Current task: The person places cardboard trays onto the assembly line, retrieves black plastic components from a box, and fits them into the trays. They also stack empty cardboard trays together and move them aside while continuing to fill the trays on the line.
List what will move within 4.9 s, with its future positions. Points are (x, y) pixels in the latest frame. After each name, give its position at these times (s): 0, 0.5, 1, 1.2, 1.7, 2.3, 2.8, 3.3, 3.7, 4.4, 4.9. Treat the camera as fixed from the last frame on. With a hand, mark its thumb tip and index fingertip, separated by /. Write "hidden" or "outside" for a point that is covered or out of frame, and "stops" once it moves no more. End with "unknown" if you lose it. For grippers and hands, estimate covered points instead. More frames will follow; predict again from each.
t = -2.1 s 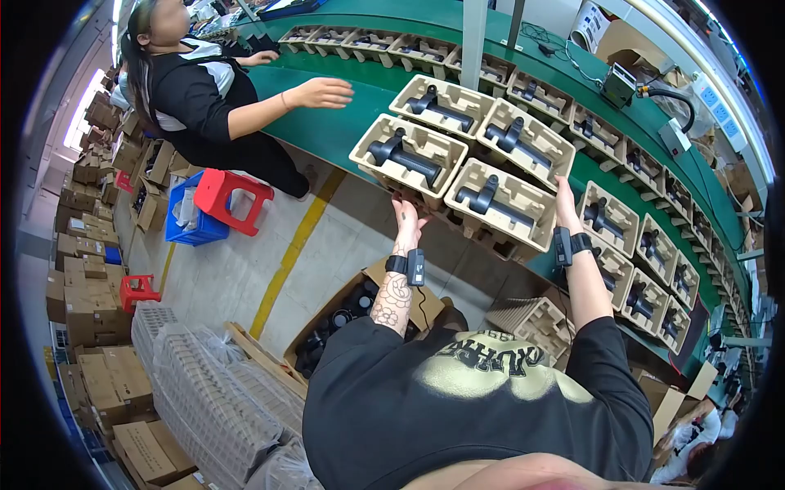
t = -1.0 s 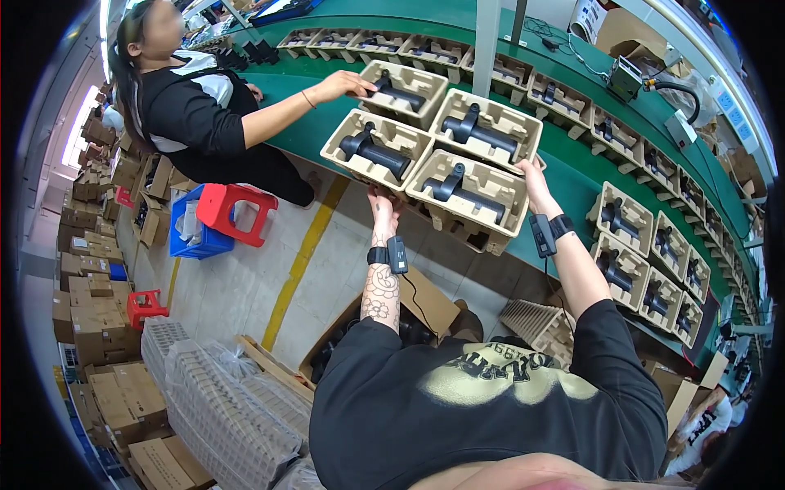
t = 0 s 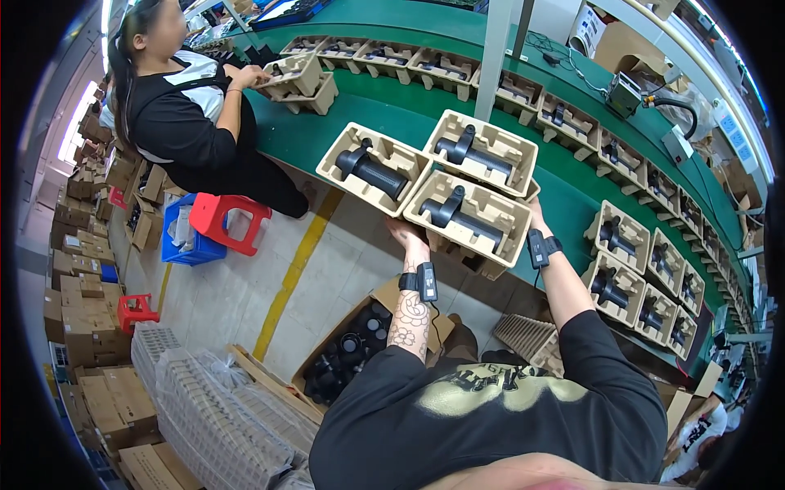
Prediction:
stack of filled cardboard trays: (438, 184) (420, 178) (393, 140) (388, 144) (360, 134) stops
group of six filled cardboard trays: (645, 277) (645, 277) (645, 277) (645, 277) (645, 277) (657, 344) (645, 330) (629, 313) (612, 296) stops
molded cardboard tray: hidden hidden hidden hidden hidden hidden hidden hidden hidden (635, 402) (698, 411)
molded cardboard tray: hidden hidden hidden hidden hidden hidden hidden hidden hidden (614, 395) (681, 400)
molded cardboard tray: hidden hidden hidden hidden (558, 383) (558, 383) (558, 383) (558, 383) (558, 383) (578, 382) (658, 384)
left hand: (387, 209)/(396, 197) (388, 215)/(392, 203) (378, 190)/(378, 178) (371, 197)/(376, 187) (481, 304)/(478, 294) (616, 331)/(633, 319) (614, 318)/(624, 308) (614, 308)/(616, 303) (638, 354)/(637, 348) (612, 385)/(612, 378) (686, 391)/(680, 384)
right hand: (513, 194)/(522, 180) (500, 184)/(498, 175) (496, 160)/(487, 155) (514, 192)/(499, 189) (616, 335)/(625, 325) (656, 371)/(675, 361) (655, 338)/(661, 327) (646, 334)/(655, 321) (660, 380)/(664, 374) (618, 410)/(619, 404) (681, 411)/(684, 402)

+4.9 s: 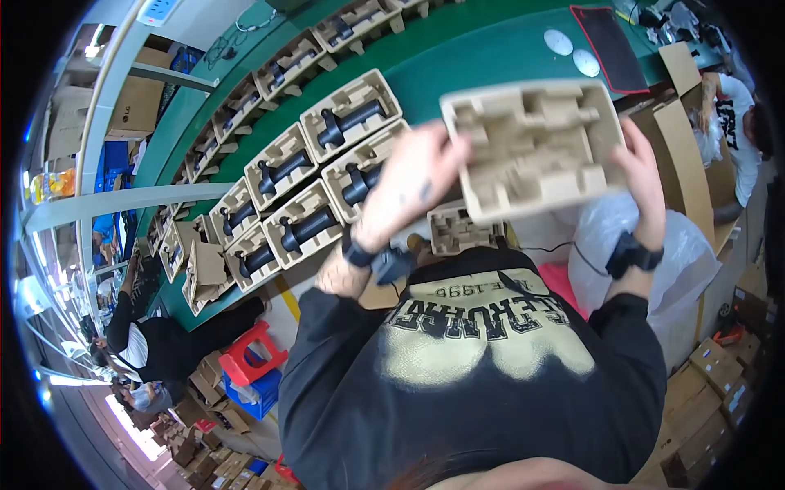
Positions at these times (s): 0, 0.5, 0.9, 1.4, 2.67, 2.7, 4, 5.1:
molded cardboard tray: (534, 153) (459, 62) (376, 93) stops
molded cardboard tray: (534, 149) (458, 46) (492, 117) (406, 156) stops
molded cardboard tray: (534, 146) (452, 42) (484, 113) (512, 77) hidden hidden hidden (485, 71)
cardboard box of black components: (378, 298) (378, 298) (378, 298) (378, 298) (392, 346) (394, 345) (379, 352) (379, 352)
black plastic component: hidden hidden hidden hidden hidden hidden (376, 347) (409, 58)
black plastic component: hidden hidden hidden hidden hidden hidden (399, 352) (368, 311)
left hand: (472, 141)/(457, 143) (386, 33)/(386, 56) (424, 108)/(420, 118) (448, 115)/(428, 103) (420, 342)/(427, 341) (414, 341)/(424, 338) (381, 343)/(390, 342) (376, 333)/(376, 325)
right hand: (612, 149)/(606, 122) (528, 25)/(517, 17) (561, 105)/(555, 82) (574, 87)/(575, 71) (462, 249)/(450, 241) (461, 253)/(450, 244) (414, 315)/(416, 312) (435, 36)/(432, 22)

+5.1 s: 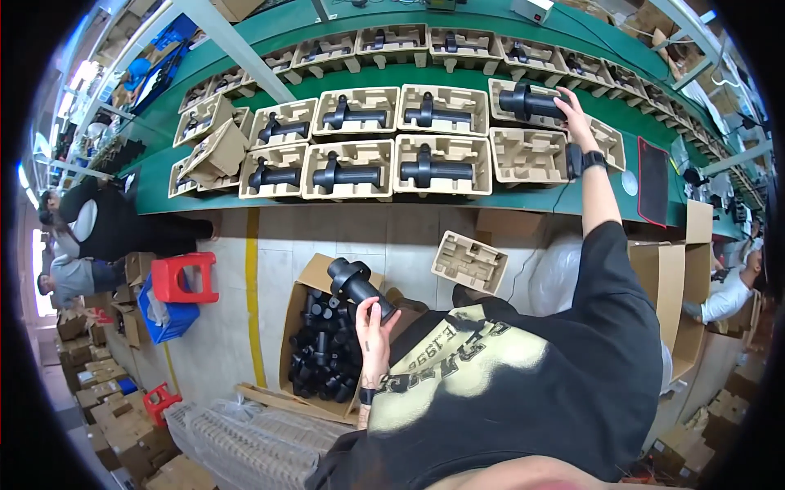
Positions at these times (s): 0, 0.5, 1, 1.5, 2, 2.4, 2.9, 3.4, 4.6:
black plastic component: (530, 103) (500, 105) (500, 105) (500, 105) (500, 105) (500, 105) (500, 105) (489, 108) (490, 112)
black plastic component: (359, 288) (387, 287) (422, 317) (433, 318) (452, 254) (526, 161) (492, 160) stops
black plastic component: (369, 319) (369, 319) (369, 319) (360, 321) (337, 326) (401, 271) (388, 288) (396, 305) (512, 228)
left hand: (373, 306)/(375, 299) (406, 320)/(410, 312) (359, 336)/(361, 332) (361, 328)/(359, 334) (351, 330)/(357, 323) (402, 287)/(406, 279) (395, 303)/(393, 293) (399, 320)/(394, 309) (487, 239)/(476, 232)
right hand: (559, 101)/(560, 90) (444, 224)/(437, 218) (427, 325)/(433, 326) (447, 340)/(453, 323) (476, 272)/(481, 243) (559, 175)/(561, 161) (528, 173)/(515, 155) (508, 108)/(496, 94) (529, 250)/(535, 201)

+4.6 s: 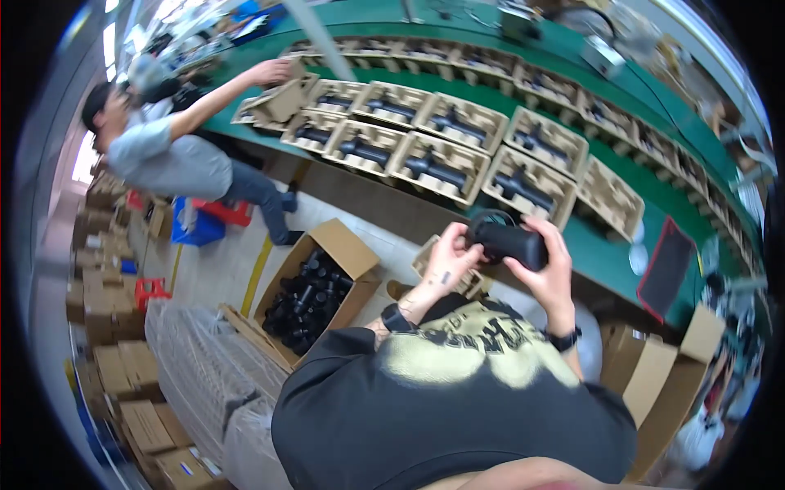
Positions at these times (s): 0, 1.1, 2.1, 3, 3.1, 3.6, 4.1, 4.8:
black plastic component: (505, 241) (583, 192) (598, 188) (617, 189) (614, 187) (608, 197) (585, 201) (593, 201)
left hand: (480, 244)/(474, 236) (443, 252)/(456, 265) (409, 258)/(417, 260) (401, 243)/(409, 246) (402, 244)/(409, 246) (404, 246)/(411, 248) (398, 247)/(406, 250) (397, 231)/(397, 229)
right hand: (510, 264)/(530, 218) (609, 202)/(610, 198) (596, 185)/(611, 177) (608, 192)/(620, 198) (609, 193)/(623, 198) (588, 192)/(597, 187) (555, 209)/(575, 190) (558, 231)/(569, 184)

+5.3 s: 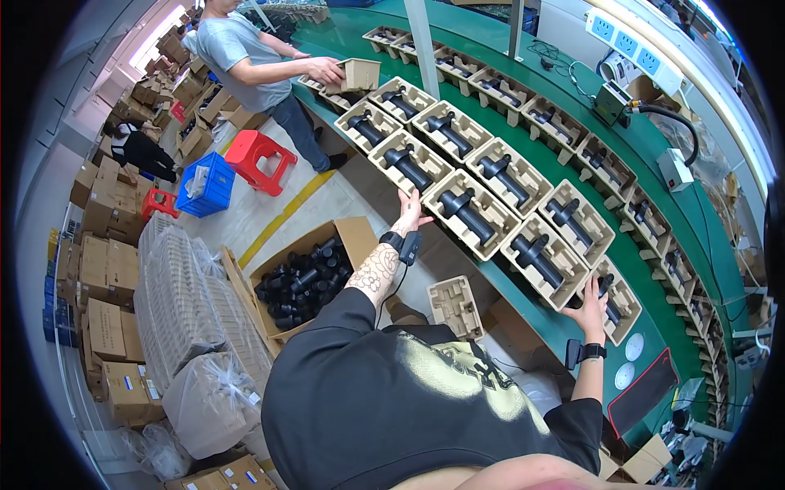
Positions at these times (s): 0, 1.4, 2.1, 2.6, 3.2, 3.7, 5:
group of six filled cardboard trays: (429, 147) (434, 146) (440, 162) (442, 159) hidden hidden (527, 214)
molded cardboard tray: (577, 222) (577, 237) (592, 260) (584, 237) hidden hidden (612, 257)
molded cardboard tray: (545, 260) (542, 276) (555, 303) (547, 274) hidden hidden (560, 283)
molded cardboard tray: (610, 300) (606, 321) (617, 345) (610, 317) (609, 330) stops
black plastic component: (569, 220) (571, 236) (586, 258) (577, 236) hidden hidden (602, 252)
black plastic component: (537, 258) (536, 274) (549, 300) (540, 269) hidden hidden (550, 277)
black plastic component: (606, 298) (603, 320) (613, 341) (607, 313) (605, 327) stops
molded cardboard tray: (455, 307) (455, 307) (455, 307) (455, 307) (508, 401) (522, 401) (632, 397)
nested empty cardboard trays: hidden hidden hidden hidden hidden (526, 409) (627, 403)
left hand: (416, 187)/(407, 186) (421, 190)/(404, 187) (458, 217)/(440, 212) (507, 234)/(500, 225) (415, 448)/(412, 443) (520, 392)/(515, 375) (621, 384)/(608, 378)
right hand: (563, 313)/(593, 276) (554, 322)/(586, 288) (563, 332)/(593, 297) (553, 298)/(583, 265) (535, 419)/(551, 408) (554, 412)/(564, 403) (649, 420)/(648, 420)

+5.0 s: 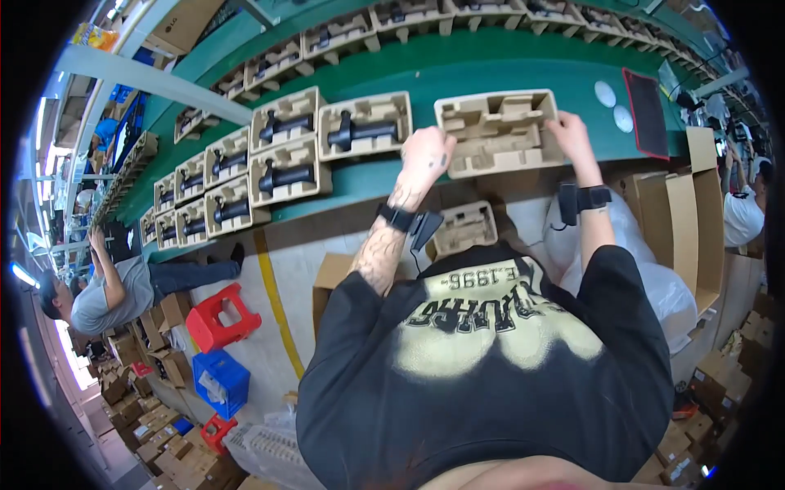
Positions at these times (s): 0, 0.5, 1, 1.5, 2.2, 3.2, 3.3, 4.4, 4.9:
molded cardboard tray: (364, 126) (364, 126) (364, 126) (364, 126) (337, 149) (332, 162) stops
black plastic component: (359, 131) (359, 131) (359, 131) (359, 131) (335, 152) (331, 165) stops
molded cardboard tray: (499, 131) (515, 100) (476, 96) (414, 62) (353, 95) (333, 108) stops
nested empty cardboard trays: (500, 138) (492, 121) (471, 146) (453, 137) (438, 143) (451, 138) (455, 143) (440, 138) (441, 137)
left hand: (453, 140)/(440, 151) (432, 109)/(425, 126) (396, 117)/(395, 129) (417, 157)/(408, 158) (349, 165)/(349, 173) (407, 153)/(405, 167) (405, 148)/(403, 162) (387, 153)/(387, 166) (393, 161)/(391, 175)
right hand: (549, 122)/(553, 123) (543, 98)/(537, 82) (515, 102)/(509, 74) (451, 58)/(446, 50) (386, 90)/(382, 78) (497, 127)/(492, 113) (497, 124)/(491, 110) (488, 116)/(479, 93) (490, 123)/(484, 97)

